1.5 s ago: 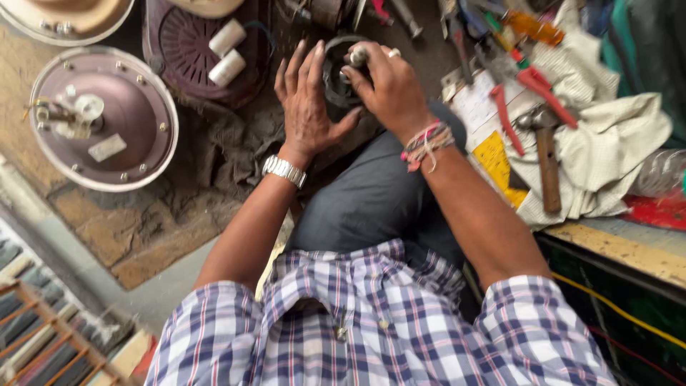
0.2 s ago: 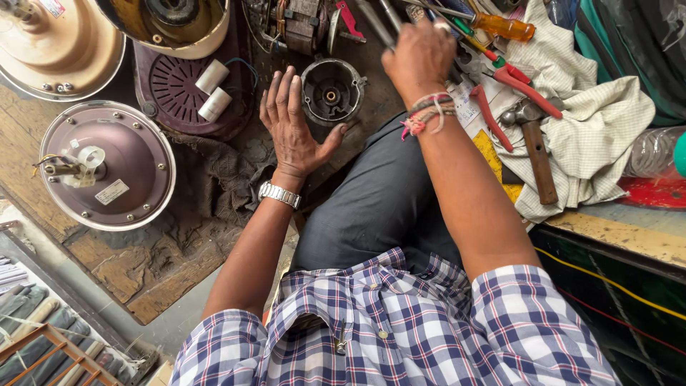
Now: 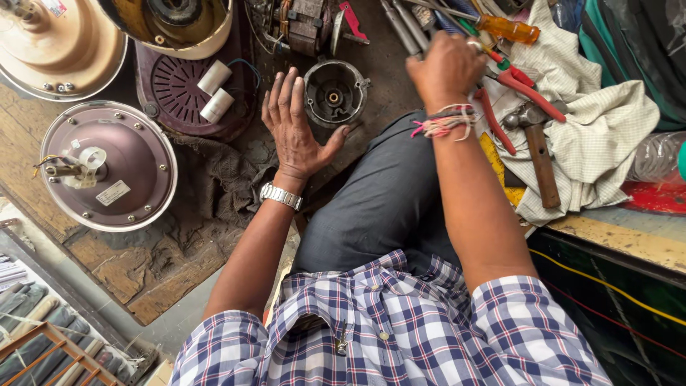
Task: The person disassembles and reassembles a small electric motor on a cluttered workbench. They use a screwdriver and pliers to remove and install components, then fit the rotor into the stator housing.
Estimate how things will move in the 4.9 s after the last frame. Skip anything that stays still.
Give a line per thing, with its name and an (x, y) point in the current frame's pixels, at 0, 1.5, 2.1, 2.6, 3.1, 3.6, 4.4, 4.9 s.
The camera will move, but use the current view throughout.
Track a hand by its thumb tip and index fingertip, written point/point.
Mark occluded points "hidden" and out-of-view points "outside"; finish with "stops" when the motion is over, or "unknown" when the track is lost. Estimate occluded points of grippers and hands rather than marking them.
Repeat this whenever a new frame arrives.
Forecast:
round grey metal motor end bracket: (334, 93) (334, 93) (334, 93) (334, 93) (334, 93) (334, 93) (331, 108) (332, 107)
small electric motor with fan and wires: (309, 24) (309, 24) (309, 24) (309, 24) (309, 24) (309, 24) (309, 24) (305, 42)
dark dirty rag: (233, 178) (233, 178) (233, 178) (255, 194) (277, 153) (239, 178) (185, 207) (185, 207)
steel punch rod: (413, 26) (392, 41) (399, 81) stops
left hand: (345, 125)/(298, 80) (344, 130)/(300, 84) (303, 167)/(274, 132) (241, 203)/(237, 192) (284, 204)/(286, 166) (234, 171)/(236, 163) (315, 58)/outside (311, 2)/outside
right hand: (410, 61)/(435, 49) (397, 52)/(414, 34) (360, 86)/(369, 57) (348, 105)/(348, 88) (294, 146)/(289, 126) (262, 206)/(248, 180) (347, 102)/(367, 88) (344, 106)/(361, 91)

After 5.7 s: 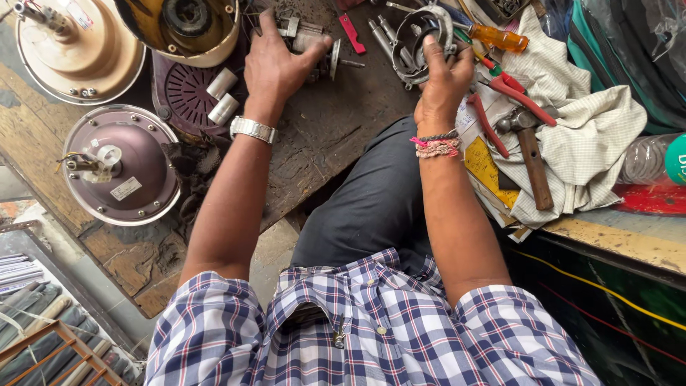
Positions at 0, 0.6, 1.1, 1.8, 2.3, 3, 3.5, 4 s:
round grey metal motor end bracket: (422, 43) (399, 54) (348, 53) (352, 57) (414, 38) (327, 99) stops
small electric motor with fan and wires: (307, 49) (296, 44) (292, 43) (291, 40) (323, 79) (309, 88) (306, 90) (303, 89)
left hand: (324, 44)/(266, 10) (311, 39)/(259, 14) (309, 38)/(259, 13) (304, 33)/(258, 7) (293, 78)/(299, 56) (294, 102)/(296, 65) stops
right hand: (432, 41)/(443, 41) (401, 49)/(413, 46) (360, 66)/(372, 43) (366, 81)/(372, 31) (420, 76)/(446, 7) (337, 134)/(346, 66) (337, 138)/(343, 71) (338, 133)/(339, 69)

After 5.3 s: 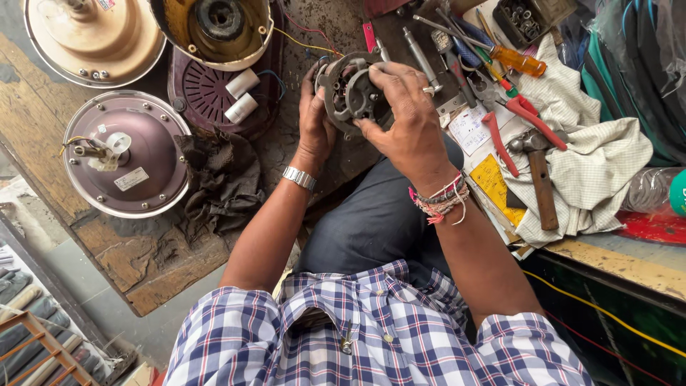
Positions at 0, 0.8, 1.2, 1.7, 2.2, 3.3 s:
round grey metal motor end bracket: (356, 93) (346, 94) (353, 93) (349, 91) (347, 93) (390, 79)
small electric motor with fan and wires: (332, 81) (326, 84) (331, 83) (327, 82) (326, 85) (325, 59)
left hand: (320, 89)/(320, 60) (306, 89)/(311, 61) (316, 88)/(318, 62) (315, 87)/(319, 61) (310, 89)/(315, 61) (286, 52)/(318, 43)
right hand: (360, 122)/(371, 69) (464, 94)/(483, 71) (353, 125)/(370, 52) (365, 126)/(348, 65) (368, 109)/(339, 65) (394, 109)/(401, 89)

